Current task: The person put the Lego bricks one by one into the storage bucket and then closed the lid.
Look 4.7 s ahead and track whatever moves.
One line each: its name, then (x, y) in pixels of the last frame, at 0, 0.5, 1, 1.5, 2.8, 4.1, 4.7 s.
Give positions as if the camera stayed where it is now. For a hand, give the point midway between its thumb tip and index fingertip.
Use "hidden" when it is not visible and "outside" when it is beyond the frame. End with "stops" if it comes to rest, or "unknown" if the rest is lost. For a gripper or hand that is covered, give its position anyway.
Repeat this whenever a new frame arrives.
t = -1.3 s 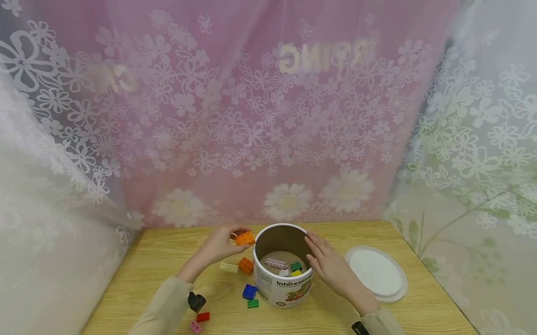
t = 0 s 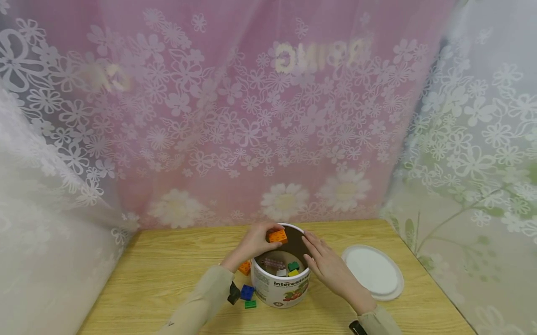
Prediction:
orange Lego brick: (277, 236) (281, 238) (285, 241) (285, 259) stops
left hand: (289, 235) (292, 237) (295, 237) (290, 227) (238, 235) (214, 311) (212, 314)

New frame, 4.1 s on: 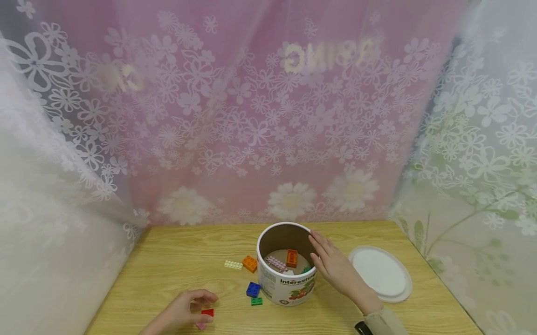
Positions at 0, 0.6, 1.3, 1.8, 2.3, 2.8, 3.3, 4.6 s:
small red Lego brick: (207, 313) (208, 310) (215, 283) (225, 258) (238, 247) (257, 237) (274, 234) (277, 254)
left hand: (221, 307) (219, 309) (226, 285) (236, 260) (249, 249) (267, 238) (284, 235) (290, 229)

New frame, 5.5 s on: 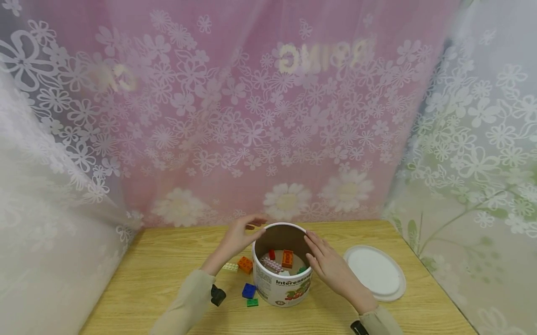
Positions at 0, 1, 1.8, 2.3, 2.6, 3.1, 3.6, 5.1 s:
small pink Lego brick: (193, 319) (193, 319) (193, 319) (192, 317) (194, 306) (198, 289) (206, 272) (256, 238)
left hand: (272, 225) (222, 262) (207, 305) (203, 316) (206, 305) (210, 287) (218, 271) (268, 239)

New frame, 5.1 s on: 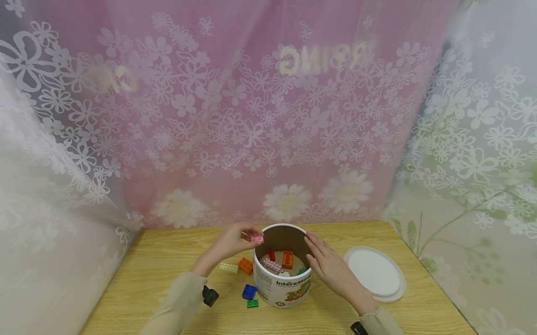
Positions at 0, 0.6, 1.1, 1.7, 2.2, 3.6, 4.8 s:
small pink Lego brick: (257, 239) (277, 240) (286, 243) (287, 244) (288, 269) stops
long cream Lego brick: (228, 267) (228, 267) (228, 267) (228, 267) (228, 267) (228, 267) (229, 256)
left hand: (268, 240) (288, 241) (296, 244) (297, 245) (292, 235) (243, 253) (240, 257)

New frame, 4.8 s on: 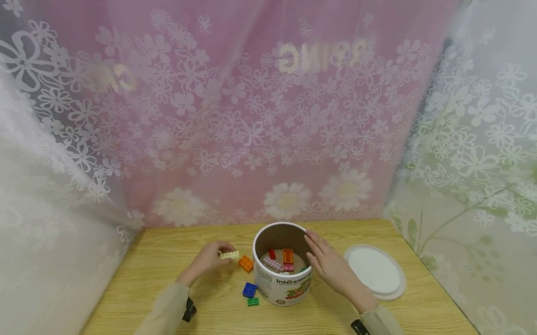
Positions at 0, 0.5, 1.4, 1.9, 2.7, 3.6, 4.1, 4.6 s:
long cream Lego brick: (229, 255) (230, 244) (243, 234) (260, 233) (280, 236) (277, 254) stops
left hand: (240, 256) (241, 245) (255, 236) (271, 234) (291, 237) (291, 232) (283, 224) (265, 223)

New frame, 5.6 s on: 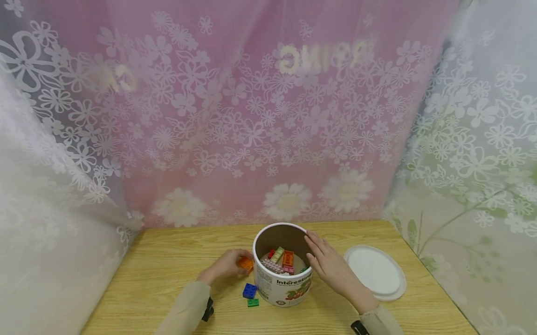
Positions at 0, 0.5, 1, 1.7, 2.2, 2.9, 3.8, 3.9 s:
orange Lego brick: (246, 264) (244, 258) (238, 248) (243, 233) (259, 233) (278, 236) (278, 255) (278, 255)
left hand: (257, 266) (255, 260) (249, 249) (256, 233) (272, 234) (290, 237) stops

